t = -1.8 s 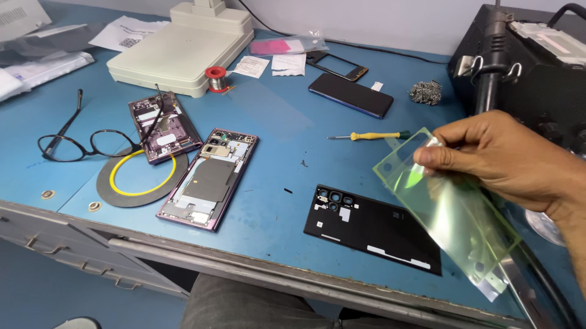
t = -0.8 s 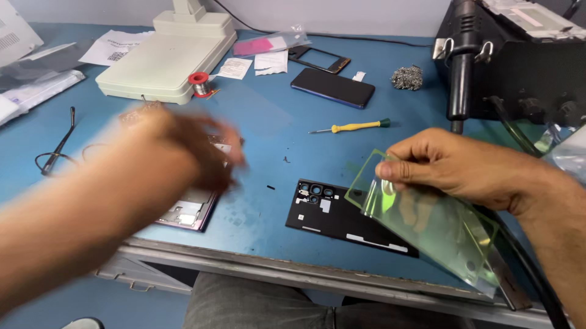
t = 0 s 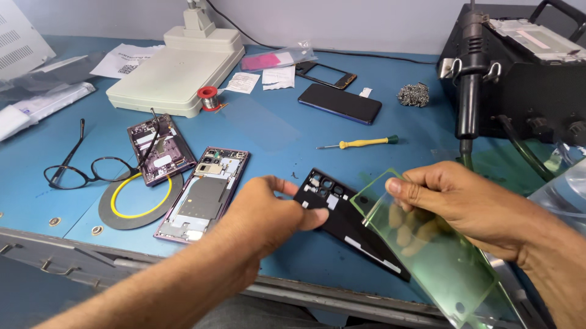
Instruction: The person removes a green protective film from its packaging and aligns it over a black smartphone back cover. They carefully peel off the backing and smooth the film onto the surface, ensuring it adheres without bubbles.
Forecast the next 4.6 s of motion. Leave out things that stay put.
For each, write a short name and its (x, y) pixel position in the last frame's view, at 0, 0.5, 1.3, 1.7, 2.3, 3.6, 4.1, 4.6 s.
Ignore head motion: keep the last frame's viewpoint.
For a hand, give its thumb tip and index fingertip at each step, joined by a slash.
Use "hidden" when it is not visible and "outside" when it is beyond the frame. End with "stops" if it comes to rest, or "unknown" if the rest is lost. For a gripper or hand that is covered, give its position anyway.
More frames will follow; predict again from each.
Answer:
green transparent adhesive film: (427, 247) (379, 198) (348, 166) (366, 157) (347, 174) (346, 178) stops
black smartphone back cover: (353, 222) (322, 185) (322, 178) (325, 183) (334, 186) stops
left hand: (320, 214)/(296, 199) (291, 145)/(291, 139) (317, 138)/(326, 170) (278, 120)/(295, 132) (303, 141)/(308, 138) (295, 145)/(316, 142) (297, 147)/(321, 149) (298, 148)/(322, 149)
right hand: (395, 184)/(402, 220) (377, 126)/(381, 164) (340, 134)/(358, 89) (362, 120)/(377, 95) (339, 141)/(358, 125) (339, 145)/(356, 131) (337, 148)/(355, 135) (336, 151)/(355, 136)

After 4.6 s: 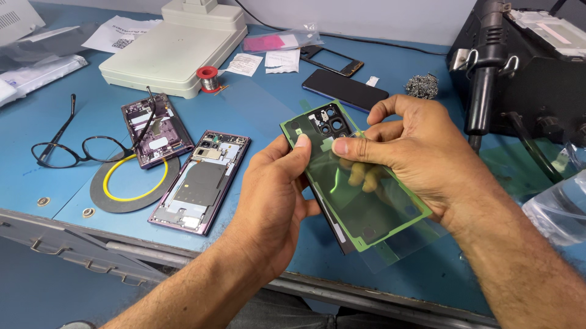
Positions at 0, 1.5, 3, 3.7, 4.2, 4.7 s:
green transparent adhesive film: (354, 174) (354, 172) (353, 173) (348, 175) (342, 181) (349, 193)
black smartphone back cover: (342, 178) (343, 177) (343, 177) (344, 176) (340, 180) (346, 191)
right hand: (343, 142)/(364, 126) (344, 140)/(362, 127) (341, 142)/(360, 132) (336, 145)/(351, 124) (372, 112)/(382, 145) (348, 110)/(345, 121)

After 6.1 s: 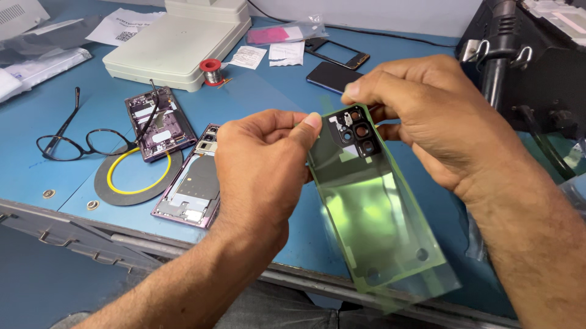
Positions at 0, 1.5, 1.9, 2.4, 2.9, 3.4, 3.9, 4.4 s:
green transparent adhesive film: (372, 196) (377, 210) (377, 216) (379, 218) (378, 213) (370, 221) (332, 106) (330, 117)
black smartphone back cover: (368, 195) (373, 207) (374, 213) (376, 216) (375, 210) (369, 217) (330, 124) (335, 124)
left hand: (315, 117)/(320, 127) (316, 133)/(324, 145) (321, 135)/(330, 144) (329, 139)/(338, 149) (328, 141)/(331, 158) (330, 167)/(326, 143) (258, 139)/(299, 128) (318, 167)/(321, 129)
right hand: (354, 90)/(352, 108) (366, 120)/(362, 128) (357, 122)/(365, 144) (347, 131)/(348, 146) (352, 130)/(350, 143) (346, 153)/(345, 158) (407, 123)/(400, 116) (371, 155)/(370, 137)

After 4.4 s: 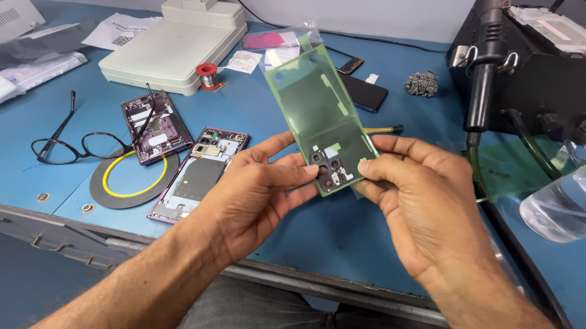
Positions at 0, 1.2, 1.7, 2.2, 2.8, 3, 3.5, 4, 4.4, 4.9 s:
green transparent adhesive film: (322, 121) (323, 115) (322, 117) (319, 120) (322, 124) (327, 127) (331, 137) (335, 138) (336, 144) (329, 146)
black smartphone back cover: (327, 128) (326, 124) (325, 126) (322, 129) (326, 133) (330, 134) (333, 142) (337, 143) (337, 147) (329, 149)
left hand: (311, 169)/(314, 132) (306, 161)/(305, 145) (305, 160)/(301, 151) (301, 162)/(294, 175) (302, 155)/(301, 169) (297, 148)/(307, 157) (306, 164)/(314, 163) (308, 162)/(314, 164) (318, 165)/(313, 167) (305, 162)/(309, 167)
right hand: (362, 158)/(362, 140) (368, 143)/(362, 156) (362, 131)/(361, 156) (358, 134)/(358, 155) (359, 127)/(364, 162) (359, 128)/(365, 161) (368, 143)/(369, 160) (368, 131)/(365, 157) (364, 144)/(361, 151) (379, 127)/(356, 140)

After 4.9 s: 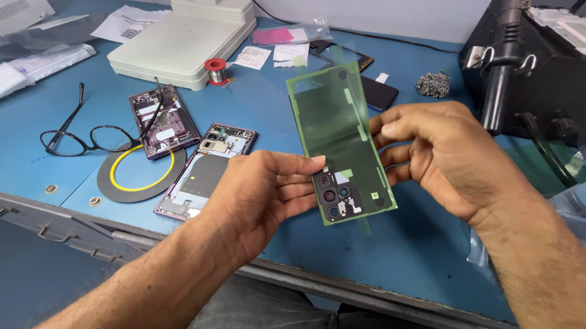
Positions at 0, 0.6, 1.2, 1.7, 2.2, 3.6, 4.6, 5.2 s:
green transparent adhesive film: (342, 144) (342, 151) (354, 177) (348, 170) (341, 168) (347, 159) (350, 173) (354, 174)
black smartphone back cover: (342, 147) (343, 153) (352, 181) (348, 177) (342, 172) (347, 162) (350, 174) (354, 176)
left hand: (316, 160)/(321, 164) (310, 158)/(314, 169) (334, 178)/(329, 181) (329, 168)/(326, 175) (322, 167)/(320, 179) (330, 158)/(318, 168) (319, 157)/(319, 168) (332, 155)/(320, 160)
right hand: (394, 126)/(369, 139) (371, 138)/(371, 152) (357, 96)/(345, 105) (379, 113)/(356, 129) (366, 153)/(358, 152) (380, 137)/(379, 145) (372, 142)/(374, 154) (378, 129)/(382, 152)

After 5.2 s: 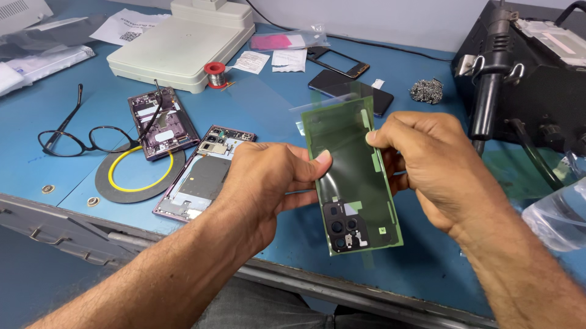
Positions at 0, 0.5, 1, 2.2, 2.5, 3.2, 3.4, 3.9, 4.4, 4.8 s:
green transparent adhesive film: (351, 175) (352, 180) (352, 182) (356, 192) (362, 206) (358, 194) (357, 198) (353, 193) (357, 199) (377, 198)
black smartphone back cover: (351, 177) (352, 182) (352, 184) (355, 193) (361, 207) (357, 195) (356, 199) (353, 194) (357, 200) (377, 199)
left hand: (329, 157)/(317, 161) (321, 147)/(320, 167) (315, 151)/(324, 165) (335, 146)/(332, 161) (346, 156)/(338, 171) (334, 141)/(331, 158) (335, 150)/(328, 165) (335, 141)/(336, 156) (341, 124)/(334, 139) (336, 130)/(345, 138)
right hand: (374, 132)/(378, 154) (377, 134)/(371, 147) (378, 139)/(375, 153) (376, 136)/(366, 147) (370, 103)/(358, 115) (373, 117)/(360, 126) (365, 124)/(358, 127) (352, 129)/(354, 146) (368, 136)/(363, 151) (379, 131)/(371, 138)

